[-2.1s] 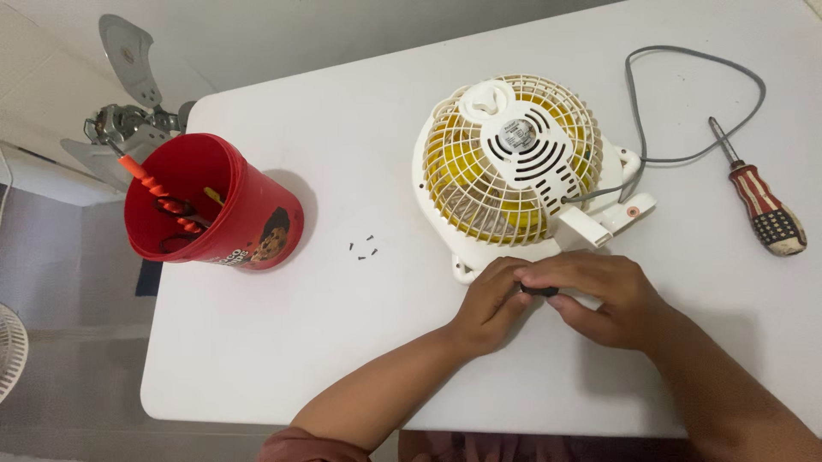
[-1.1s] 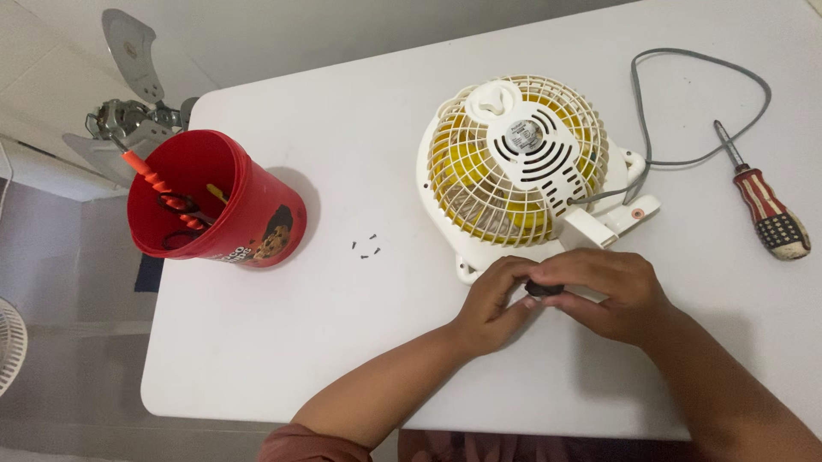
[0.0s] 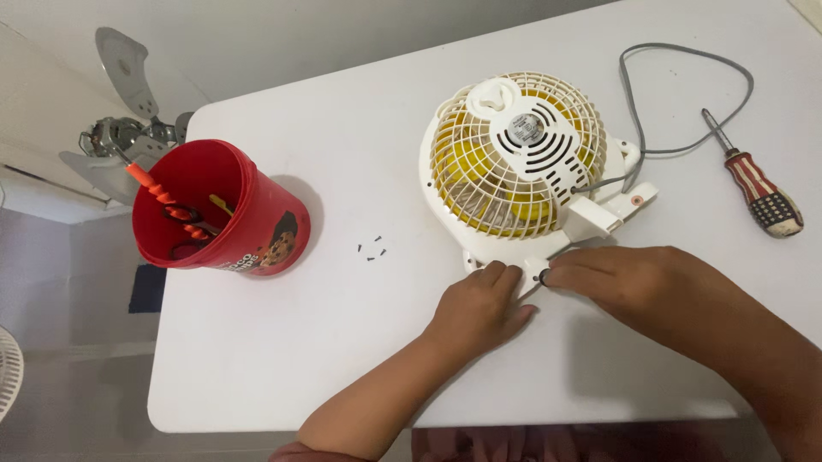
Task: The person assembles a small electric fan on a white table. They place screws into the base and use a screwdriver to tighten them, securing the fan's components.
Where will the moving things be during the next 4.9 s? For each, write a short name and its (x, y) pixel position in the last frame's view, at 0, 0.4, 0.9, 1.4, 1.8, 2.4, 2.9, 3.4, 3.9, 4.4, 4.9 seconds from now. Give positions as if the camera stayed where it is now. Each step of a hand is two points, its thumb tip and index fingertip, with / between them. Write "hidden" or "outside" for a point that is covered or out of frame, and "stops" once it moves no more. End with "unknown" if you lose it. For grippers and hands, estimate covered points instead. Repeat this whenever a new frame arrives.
left hand: (530, 313)/(516, 280) (528, 297)/(509, 276) stops
right hand: (593, 292)/(559, 270) (553, 296)/(567, 260) (543, 299)/(538, 246) (561, 298)/(563, 273) (538, 285)/(574, 269) (580, 293)/(550, 273) (544, 286)/(579, 262) (551, 297)/(541, 250) (556, 301)/(570, 278) (528, 284)/(557, 255) (558, 295)/(551, 276)

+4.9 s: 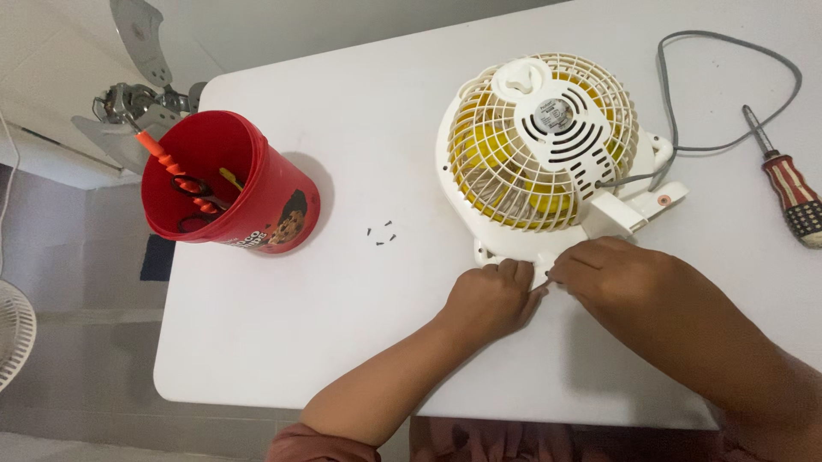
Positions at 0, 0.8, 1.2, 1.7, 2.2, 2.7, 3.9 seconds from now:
black and yellow screwdriver: (550, 275) (553, 275) (555, 275) (563, 272) (579, 268) (579, 270) (581, 281)
right hand: (572, 298)/(567, 278) (541, 275)/(577, 261) (593, 299)/(559, 268) (555, 285)/(592, 269) (550, 279)/(608, 270) (557, 280)/(614, 275) (577, 303)/(567, 262)

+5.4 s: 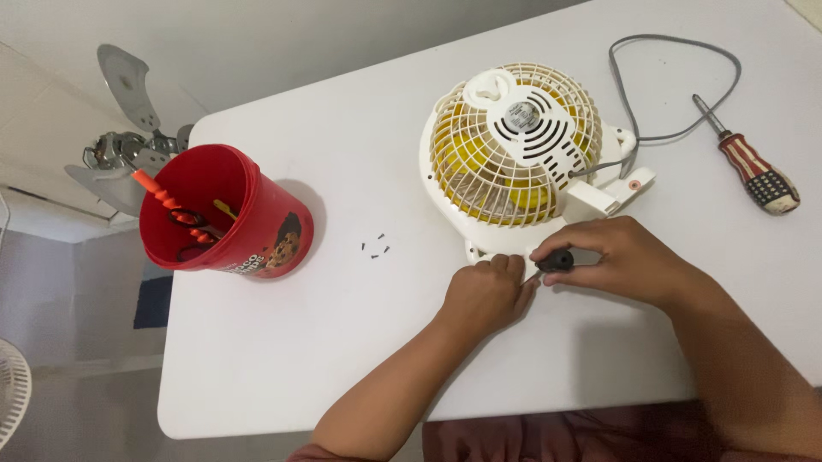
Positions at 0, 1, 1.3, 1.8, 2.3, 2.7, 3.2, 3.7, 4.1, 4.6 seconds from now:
small white fan with yellow blades: (515, 157) (516, 159) (514, 159) (517, 166) (517, 166) (517, 166) (517, 166) (517, 166) (517, 166) (530, 172)
black and yellow screwdriver: (554, 262) (604, 255) (631, 242) (584, 259) (574, 253) (572, 248) (585, 245) (586, 244) (801, 184) (817, 171)
left hand: (534, 286)/(512, 275) (534, 287)/(511, 279) (536, 288)/(511, 276) (542, 282)/(536, 279) (519, 275)/(518, 296) (512, 267)/(507, 297) (513, 274)/(505, 300) (532, 277)/(525, 279) (507, 252)/(502, 248) (532, 197)/(528, 102)
right hand: (548, 288)/(533, 254) (571, 242)/(608, 261) (627, 226)/(654, 245) (570, 259)/(594, 251) (577, 261)/(588, 233) (585, 257)/(584, 219) (624, 233)/(640, 199) (597, 245)/(606, 211) outside (759, 183)/(788, 153)

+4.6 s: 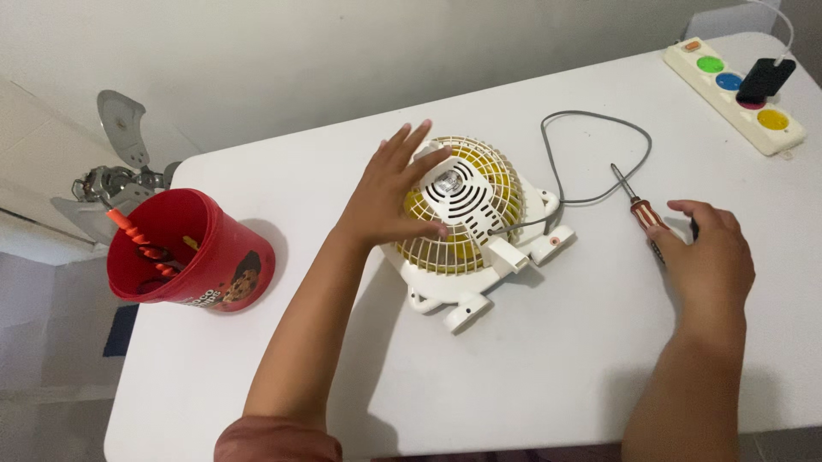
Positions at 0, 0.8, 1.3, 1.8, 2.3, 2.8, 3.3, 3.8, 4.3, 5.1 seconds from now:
black and yellow screwdriver: (695, 228) (683, 239) (665, 220) (580, 227) (581, 241) (582, 255) (582, 269) (547, 275) (515, 277) (494, 289)
small black screw: (314, 278) (314, 278) (314, 278) (314, 278) hidden hidden hidden hidden hidden (444, 303)
left hand: (449, 238)/(446, 156) (488, 226)/(429, 167) (476, 250)/(429, 180) (402, 321)/(385, 262) (288, 273)/(277, 260) (284, 269)/(288, 269) (390, 291)/(397, 303) (437, 304)/(449, 317) (428, 302)/(422, 299) (428, 301)/(429, 295)
right hand: (651, 236)/(673, 212) (648, 251)/(672, 227) (626, 217)/(646, 193) (559, 227)/(564, 202) (599, 229)/(598, 225) (601, 237)/(593, 245) (613, 235)/(583, 251) (568, 250)/(557, 249) (511, 287)/(538, 245) (489, 298)/(515, 261)

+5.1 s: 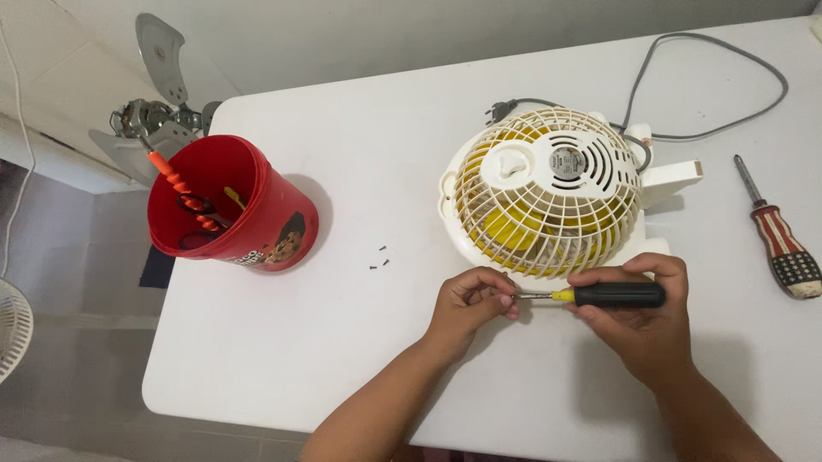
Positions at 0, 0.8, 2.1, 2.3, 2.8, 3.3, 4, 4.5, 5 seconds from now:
black and yellow screwdriver: (592, 295) (585, 299) (680, 249) (674, 252) (668, 258) (674, 259) (722, 243) (728, 242) (731, 246)
small black screw: (515, 296) (509, 293) (617, 295) (617, 297) (617, 299) (616, 296) hidden hidden hidden
left hand: (507, 298)/(510, 292) (502, 297)/(504, 289) (555, 307)/(582, 296) (535, 287)/(574, 286) (505, 267)/(556, 272) (512, 269)/(557, 275) (601, 306)/(618, 288) (595, 306)/(609, 296) (591, 307)/(607, 297)
right hand: (583, 304)/(626, 267) (579, 312)/(605, 288) (673, 252)/(717, 206) (665, 256)/(709, 209) (654, 265)/(696, 217) (661, 269)/(710, 226) (713, 243)/(770, 203) (720, 246)/(776, 208) (723, 250)/(782, 211)

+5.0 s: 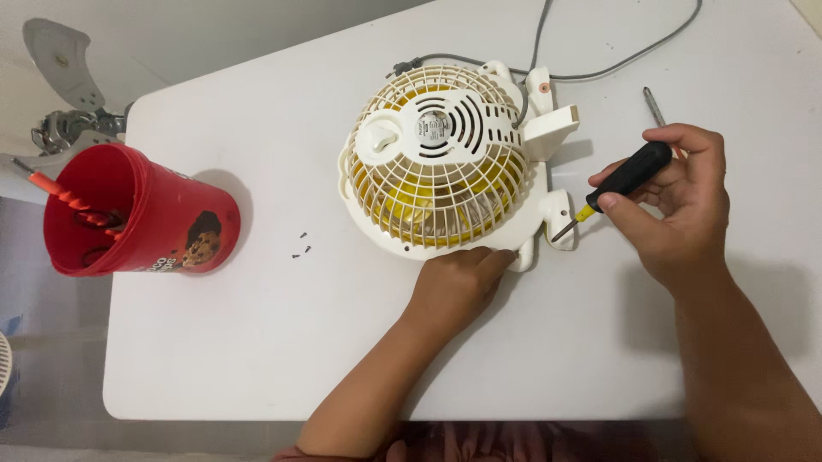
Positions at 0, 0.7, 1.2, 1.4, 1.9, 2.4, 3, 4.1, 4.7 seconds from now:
black and yellow screwdriver: (615, 187) (583, 204) (558, 219) (557, 220) (553, 224) (547, 238) (537, 246) (535, 247) (541, 251)
left hand: (496, 270)/(509, 258) (498, 268)/(499, 259) (507, 265)/(531, 268) (500, 256)/(532, 256) (503, 257)/(531, 259) (503, 259)/(529, 259) (502, 259)/(528, 256) (501, 254)/(541, 252) (507, 252)/(550, 251)
right hand: (610, 192)/(656, 142) (576, 215)/(614, 159) (551, 229)/(579, 181) (550, 232)/(576, 185) (545, 235)/(572, 190) (538, 249)/(557, 209) (555, 246)/(543, 228) (555, 243)/(540, 223) (546, 254)/(556, 226)

